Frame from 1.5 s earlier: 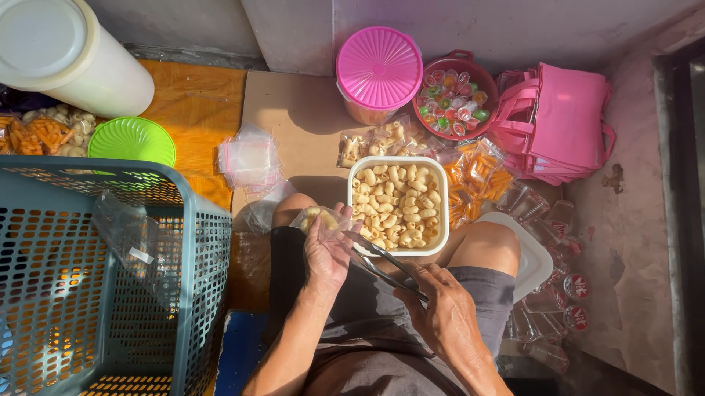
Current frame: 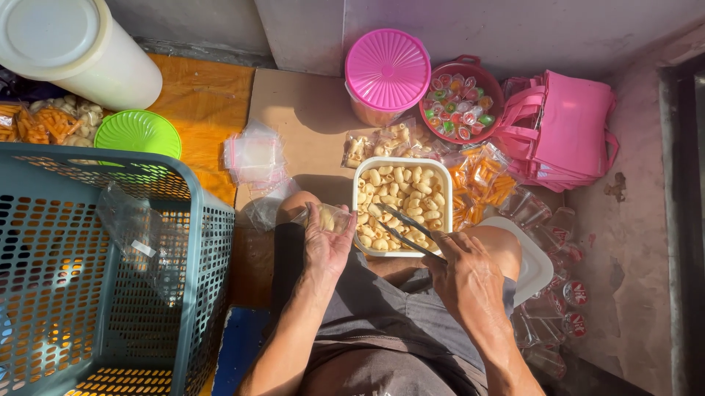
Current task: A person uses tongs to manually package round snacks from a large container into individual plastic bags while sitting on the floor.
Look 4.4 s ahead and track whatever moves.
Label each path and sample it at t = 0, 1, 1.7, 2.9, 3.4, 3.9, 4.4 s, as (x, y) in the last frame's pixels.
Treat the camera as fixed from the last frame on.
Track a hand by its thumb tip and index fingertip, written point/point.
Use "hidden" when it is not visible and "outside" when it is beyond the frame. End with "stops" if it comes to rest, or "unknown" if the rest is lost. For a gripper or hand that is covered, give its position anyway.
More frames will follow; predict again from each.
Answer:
metal tongs: (412, 231) (414, 209) (412, 204) (382, 254) stops
small clear plastic snack bag: (329, 220) (334, 223) (334, 223) (344, 231) (342, 231) (336, 225) (345, 226)
left hand: (310, 203)/(320, 200) (315, 203)/(338, 210) (314, 202)/(336, 211) (332, 207)/(345, 203) (329, 209)/(343, 199) (326, 210)/(333, 200) (316, 217)/(360, 199)
right hand: (429, 260)/(430, 227) (438, 229)/(434, 220) (437, 216)/(432, 212) (396, 279)/(404, 250) (393, 285)/(406, 251) (408, 291)/(415, 277) (401, 287)/(406, 257)

